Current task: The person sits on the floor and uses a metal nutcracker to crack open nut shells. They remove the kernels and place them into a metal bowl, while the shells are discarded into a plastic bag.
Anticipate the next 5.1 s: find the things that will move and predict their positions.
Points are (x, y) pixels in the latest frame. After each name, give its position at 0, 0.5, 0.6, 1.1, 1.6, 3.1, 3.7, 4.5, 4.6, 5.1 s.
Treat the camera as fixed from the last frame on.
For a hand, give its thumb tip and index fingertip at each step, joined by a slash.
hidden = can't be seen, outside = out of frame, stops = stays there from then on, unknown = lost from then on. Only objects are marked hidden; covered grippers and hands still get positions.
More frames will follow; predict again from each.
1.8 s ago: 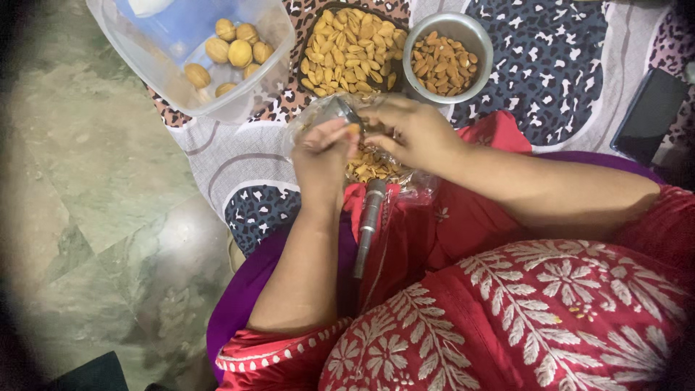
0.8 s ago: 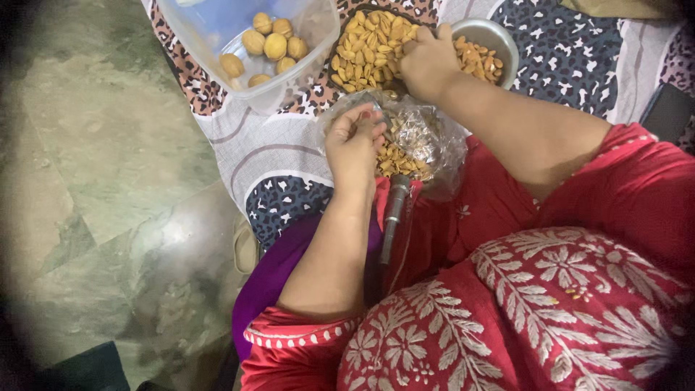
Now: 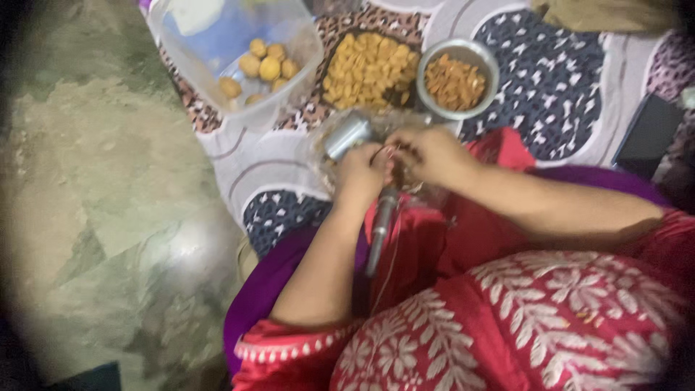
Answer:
almond in tan shell: hidden (393, 147) (396, 149) (383, 143) (387, 146) (373, 140) (388, 148) hidden hidden hidden
left hand: (389, 149)/(393, 157) (382, 143)/(381, 153) (385, 143)/(384, 142) (383, 145)/(385, 134) (380, 150)/(379, 142) (366, 141)/(369, 135) (380, 140)/(378, 140) (373, 148)/(371, 141) (372, 144)/(370, 138) (371, 137)/(366, 128)
right hand: (397, 159)/(390, 148) (396, 153)/(390, 151) (394, 151)/(390, 149) (384, 153)/(383, 153) (388, 153)/(383, 141) (387, 145)/(380, 138) (396, 146)/(396, 144) (395, 97)/(395, 88) (397, 98)/(395, 91) (384, 91)/(390, 79)

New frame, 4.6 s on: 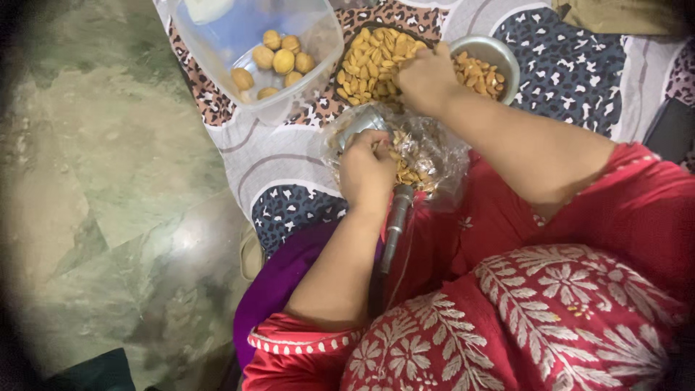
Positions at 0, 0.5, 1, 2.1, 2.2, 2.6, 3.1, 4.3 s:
almond in tan shell: hidden hidden (411, 139) (397, 145) (398, 147) (387, 152) (379, 141) hidden
left hand: (385, 142)/(383, 135) (384, 135)/(380, 126) (403, 145)/(402, 134) (389, 147)/(387, 142) (388, 149)/(387, 144) (375, 147)/(381, 150) (371, 139)/(371, 135) (370, 136)/(382, 147)
right hand: (408, 97)/(406, 89) (398, 89)/(404, 77) (411, 152)/(406, 139) (399, 148)/(402, 145) (401, 148)/(403, 147) (398, 157)/(401, 155) (398, 168)/(392, 156) (437, 82)/(432, 80)

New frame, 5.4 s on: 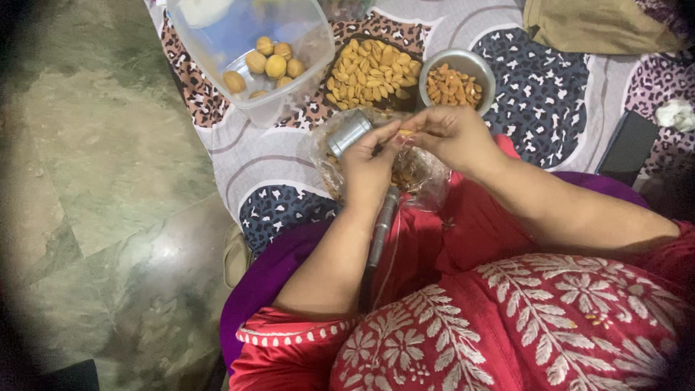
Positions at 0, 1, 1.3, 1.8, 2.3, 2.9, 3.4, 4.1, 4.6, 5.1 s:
almond in tan shell: (406, 134) (394, 142) (391, 141) (407, 148) (402, 140) (400, 145) hidden hidden hidden hidden
left hand: (401, 138)/(397, 121) (388, 146)/(387, 141) (385, 143)/(384, 138) (396, 141)/(397, 136) (401, 145)/(409, 131) (395, 150)/(399, 141) (387, 143)/(385, 146) (385, 131)/(380, 128) (403, 138)/(403, 118) (399, 146)/(396, 128)
right hand: (411, 140)/(403, 130) (408, 154)/(400, 139) (408, 153)/(398, 139) (416, 153)/(413, 165) (412, 149)/(406, 155) (407, 146)/(401, 133) (450, 87)/(447, 81) (405, 89)/(404, 79) (416, 136)/(416, 125) (411, 137)/(409, 129)

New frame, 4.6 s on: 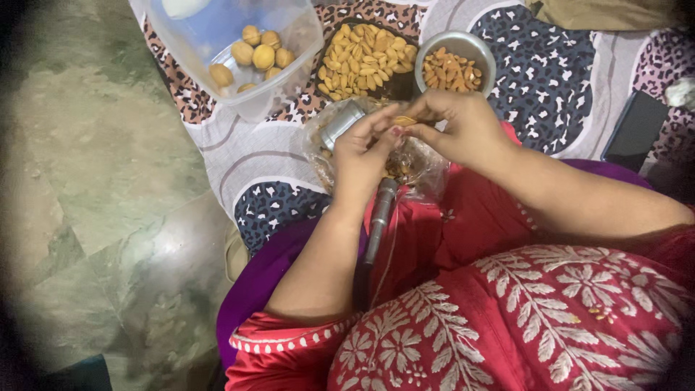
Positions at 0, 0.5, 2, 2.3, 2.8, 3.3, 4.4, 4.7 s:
almond in tan shell: (404, 121) (396, 127) (389, 134) (388, 135) (388, 131) hidden (379, 136) (379, 137)
left hand: (397, 132)/(396, 110) (393, 139)/(389, 120) (383, 132)/(384, 129) (384, 132)/(385, 126) (384, 133)/(384, 123) (379, 133)/(381, 130) (369, 130)/(368, 122) (395, 138)/(396, 129)
right hand: (410, 129)/(410, 117) (404, 131)/(402, 121) (390, 139)/(390, 138) (393, 137)/(394, 142) (392, 140)/(393, 130) (391, 149)/(398, 141) (387, 131)/(380, 141) (394, 128)/(381, 133)

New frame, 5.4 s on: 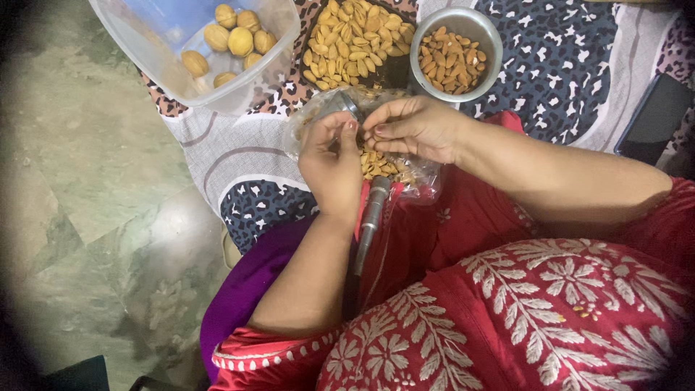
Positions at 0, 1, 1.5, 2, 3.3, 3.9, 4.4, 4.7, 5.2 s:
left hand: (351, 125)/(348, 118) (360, 125)/(364, 121) (361, 123)/(363, 123) (365, 127)/(367, 126) (373, 123)/(368, 94) (370, 128)/(369, 108) (365, 130)/(367, 117) (360, 124)/(361, 119) (365, 126)/(360, 111)
right hand: (380, 128)/(368, 126) (369, 77)/(355, 74) (371, 85)/(347, 79) (366, 80)/(354, 76) (385, 125)/(368, 114) (382, 127)/(371, 114) (378, 129)/(378, 120) (374, 126)/(372, 121) (378, 118)/(366, 108)

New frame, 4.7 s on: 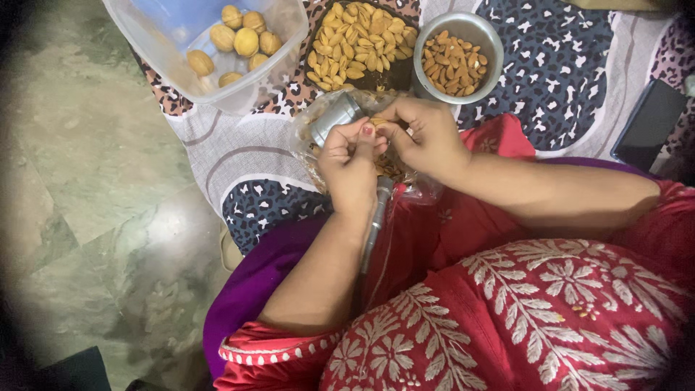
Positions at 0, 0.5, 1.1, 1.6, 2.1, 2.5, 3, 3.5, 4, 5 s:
almond in tan shell: hidden hidden hidden hidden hidden (380, 89) (394, 128) (389, 129) (385, 139) (375, 136)
left hand: (368, 125)/(369, 119) (374, 127)/(368, 111) (364, 124)/(366, 124) (360, 121)/(372, 128) (354, 117)/(372, 129) (368, 118)/(351, 98) (391, 136)/(392, 120) (384, 136)/(380, 124) (381, 143)/(382, 137) (373, 141)/(369, 136)
right hand: (383, 126)/(381, 121) (387, 119)/(375, 108) (380, 139)/(374, 111) (442, 64)/(442, 45) (363, 75)/(359, 70) (387, 95)/(381, 83) (401, 136)/(396, 122) (396, 139)/(387, 125) (400, 147)/(388, 137) (396, 149)/(386, 131)

